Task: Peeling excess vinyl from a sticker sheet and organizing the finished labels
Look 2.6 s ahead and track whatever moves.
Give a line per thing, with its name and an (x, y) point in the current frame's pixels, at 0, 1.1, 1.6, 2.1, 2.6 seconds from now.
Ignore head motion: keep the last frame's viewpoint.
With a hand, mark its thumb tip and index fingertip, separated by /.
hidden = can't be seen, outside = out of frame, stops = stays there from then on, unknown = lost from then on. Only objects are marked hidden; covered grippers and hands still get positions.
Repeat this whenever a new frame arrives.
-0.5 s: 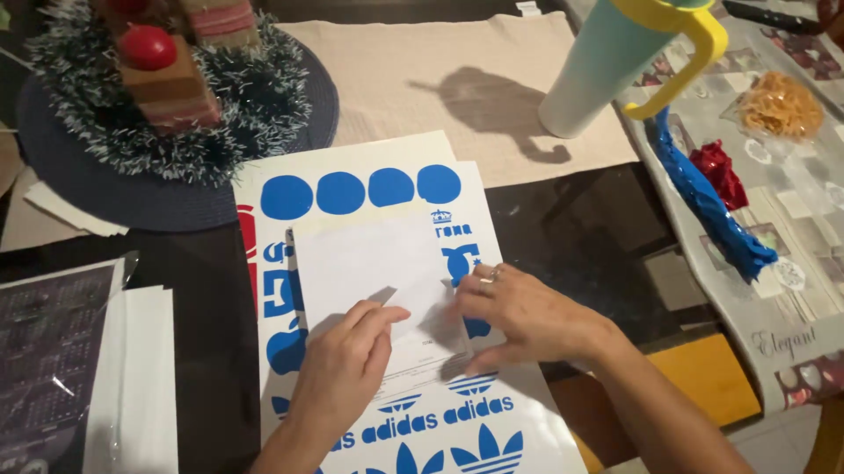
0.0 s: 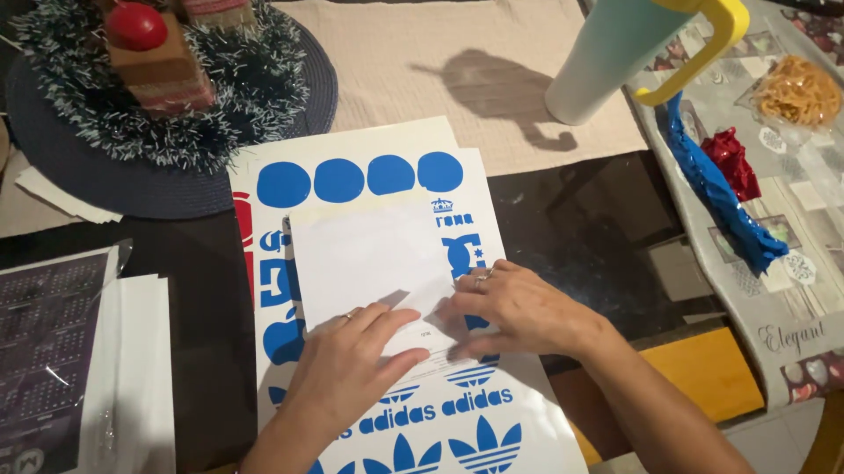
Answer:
left hand: (426, 358)/(417, 311) (394, 329)/(391, 272) (392, 324)/(398, 269) (402, 338)/(408, 285) (415, 354)/(413, 299)
right hand: (457, 356)/(450, 318) (465, 350)/(444, 314) (462, 336)/(446, 303) (452, 314)/(466, 289) (451, 318)/(471, 291)

